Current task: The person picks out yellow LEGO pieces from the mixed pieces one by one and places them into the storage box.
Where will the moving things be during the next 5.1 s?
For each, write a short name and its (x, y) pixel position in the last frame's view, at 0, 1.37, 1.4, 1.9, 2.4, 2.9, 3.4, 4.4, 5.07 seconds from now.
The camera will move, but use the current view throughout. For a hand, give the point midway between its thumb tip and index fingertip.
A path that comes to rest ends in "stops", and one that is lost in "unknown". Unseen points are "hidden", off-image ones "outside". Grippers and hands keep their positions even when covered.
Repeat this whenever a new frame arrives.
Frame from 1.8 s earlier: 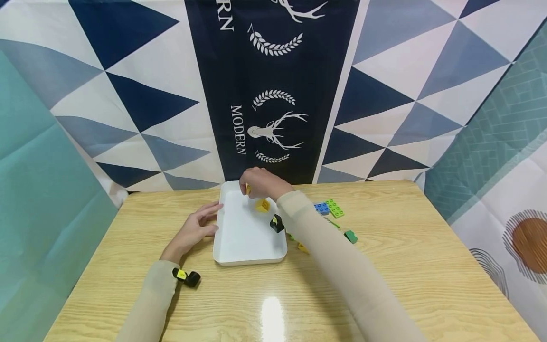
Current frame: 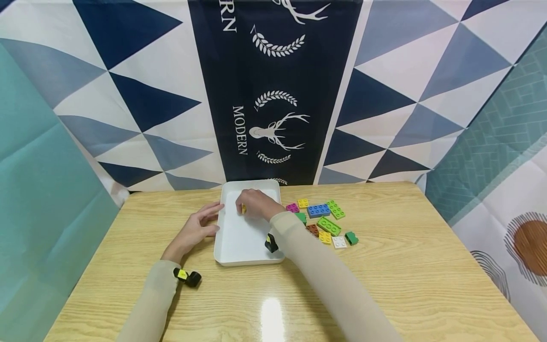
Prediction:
right hand: (252, 214) (253, 215) (253, 215) (251, 213) (253, 214) (252, 212) (253, 208) (255, 204) (265, 203)

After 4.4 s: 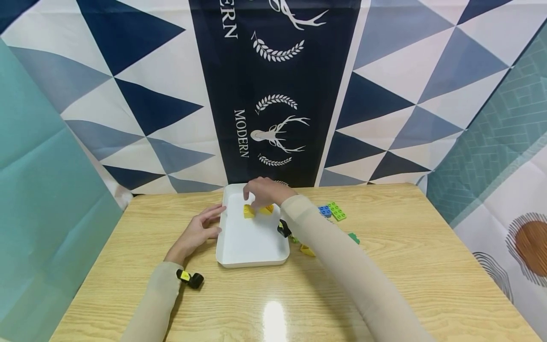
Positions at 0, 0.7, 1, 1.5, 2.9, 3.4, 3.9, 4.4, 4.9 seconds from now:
right hand: (257, 206) (267, 205) (272, 203) (285, 199) (308, 194) (306, 201) (306, 209) stops

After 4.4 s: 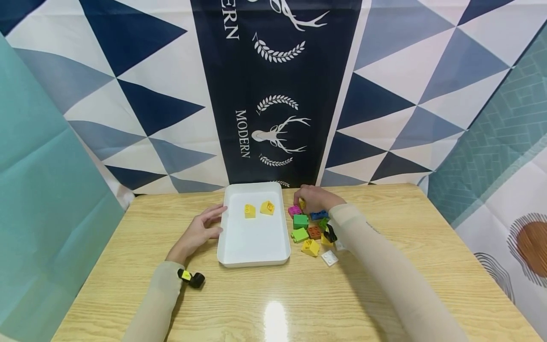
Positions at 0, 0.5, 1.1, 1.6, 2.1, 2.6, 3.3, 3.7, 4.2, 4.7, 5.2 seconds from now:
flat yellow square LEGO plate: (303, 204) (303, 204) (303, 204) (303, 205) (303, 205) (303, 205) (303, 203) (303, 201) (303, 195) (303, 192) (301, 188)
right hand: (307, 211) (308, 211) (308, 211) (310, 213) (310, 213) (310, 213) (310, 212) (309, 211) (311, 205) (311, 201) (310, 196)

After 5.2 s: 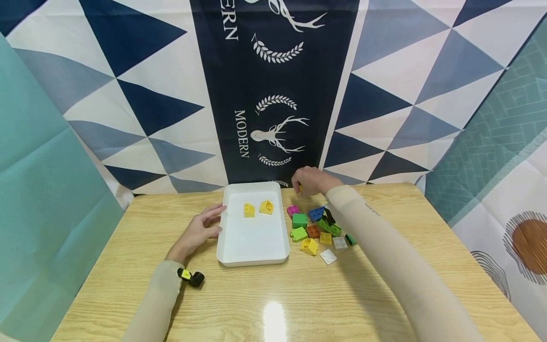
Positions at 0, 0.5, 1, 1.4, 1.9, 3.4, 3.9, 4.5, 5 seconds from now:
flat yellow square LEGO plate: (300, 187) (298, 187) (293, 189) (286, 192) (279, 197) (265, 209) (267, 215) (267, 220) (266, 222)
right hand: (309, 196) (308, 195) (301, 196) (295, 200) (287, 206) (274, 219) (277, 223) (277, 228) (277, 229)

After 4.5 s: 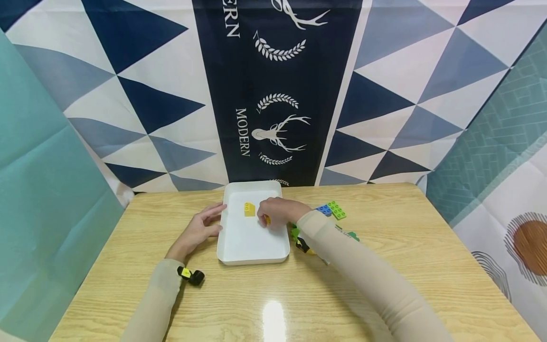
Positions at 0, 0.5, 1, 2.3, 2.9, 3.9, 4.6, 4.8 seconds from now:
right hand: (278, 227) (278, 228) (278, 228) (275, 230) (277, 225) (283, 228) (287, 233) (287, 235)

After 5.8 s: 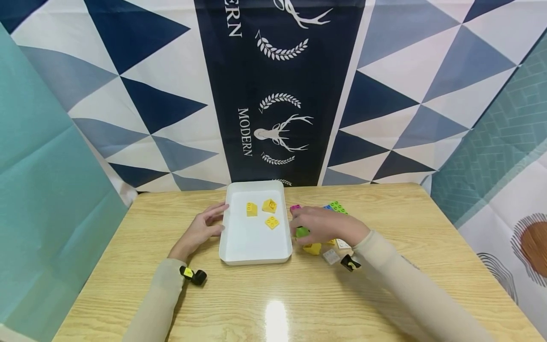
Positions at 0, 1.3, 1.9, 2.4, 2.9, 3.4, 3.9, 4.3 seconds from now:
right hand: (304, 243) (313, 247) (314, 251) (316, 250) (315, 254) stops

